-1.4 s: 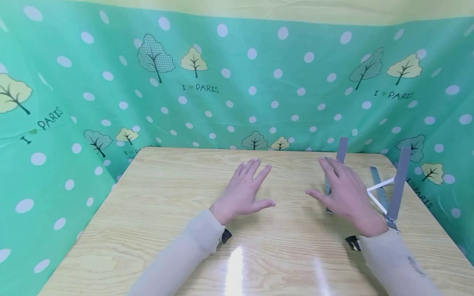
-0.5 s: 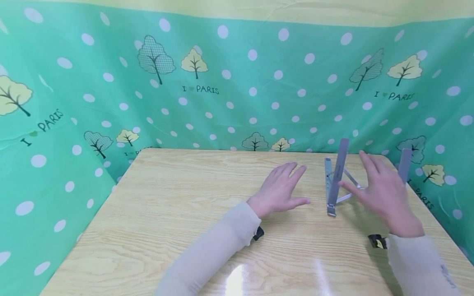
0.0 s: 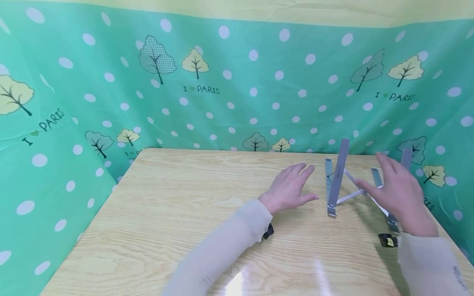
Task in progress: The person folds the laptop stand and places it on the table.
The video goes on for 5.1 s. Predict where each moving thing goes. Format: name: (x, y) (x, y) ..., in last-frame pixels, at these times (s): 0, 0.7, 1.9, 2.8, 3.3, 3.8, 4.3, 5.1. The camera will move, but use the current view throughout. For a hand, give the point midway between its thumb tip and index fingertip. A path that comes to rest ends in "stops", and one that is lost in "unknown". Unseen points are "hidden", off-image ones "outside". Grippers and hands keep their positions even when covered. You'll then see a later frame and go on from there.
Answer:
gray folding laptop stand: (364, 191) (364, 191) (366, 191) (364, 190) (355, 188) (348, 187) (342, 187) (333, 188)
left hand: (315, 181) (327, 180) (335, 172) (334, 171) (326, 169) (318, 168) (312, 169) (303, 169)
right hand: (368, 166) (389, 166) (408, 174) (403, 178) (394, 176) (384, 174) (377, 174) (367, 174)

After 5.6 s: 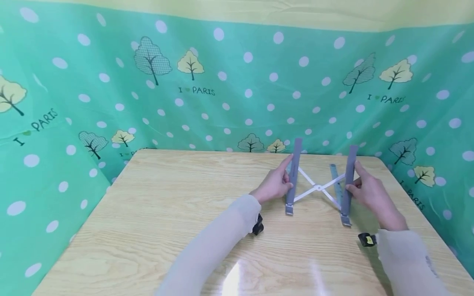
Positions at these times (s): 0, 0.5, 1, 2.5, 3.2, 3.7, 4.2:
gray folding laptop stand: (319, 187) (312, 186) (305, 186) (282, 183) (269, 182) (261, 183) (255, 183)
left hand: (291, 170) (284, 169) (277, 169) (252, 169) (238, 169) (230, 170) (223, 171)
right hand: (352, 173) (345, 171) (338, 170) (310, 165) (295, 164) (286, 163) (280, 164)

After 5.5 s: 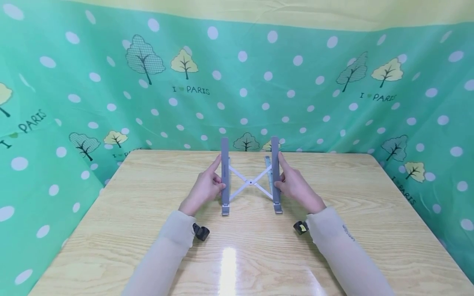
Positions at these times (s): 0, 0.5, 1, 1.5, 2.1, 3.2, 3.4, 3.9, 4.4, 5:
left hand: (219, 171) (224, 172) (238, 175) (239, 177) (240, 176) (239, 209) (239, 209) (236, 204) stops
right hand: (276, 168) (271, 169) (252, 174) (251, 172) (254, 174) (259, 156) (259, 156) (267, 160) stops

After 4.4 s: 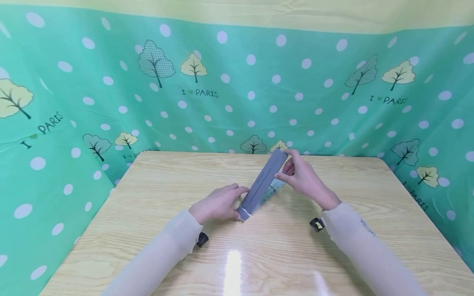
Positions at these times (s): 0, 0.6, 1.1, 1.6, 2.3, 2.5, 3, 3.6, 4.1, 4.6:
gray folding laptop stand: (263, 185) (263, 186) (264, 186) (264, 187) (265, 187) (265, 187) (265, 189) (264, 194) stops
left hand: (242, 206) (243, 208) (239, 203) (236, 197) (228, 198) (227, 199) (228, 194) (231, 183) (233, 179) (236, 184)
right hand: (277, 162) (275, 160) (279, 166) (281, 170) (286, 165) (286, 165) (287, 171) (281, 183) (276, 188) (277, 182)

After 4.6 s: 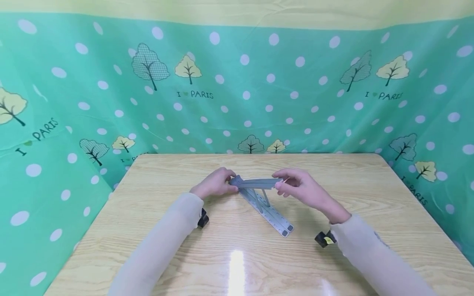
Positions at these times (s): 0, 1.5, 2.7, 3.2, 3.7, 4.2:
left hand: (234, 185) (244, 180) (243, 181) (244, 192) (245, 201) (247, 206)
right hand: (273, 181) (259, 192) (266, 194) (269, 194) (262, 197) (261, 201)

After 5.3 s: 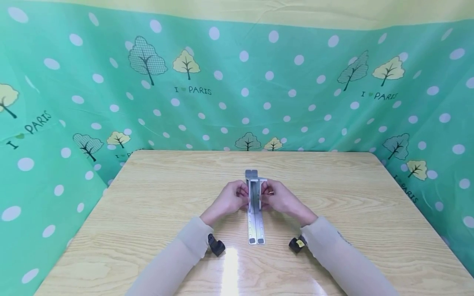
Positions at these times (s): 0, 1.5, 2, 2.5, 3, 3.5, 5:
gray folding laptop stand: (255, 198) (254, 192) stops

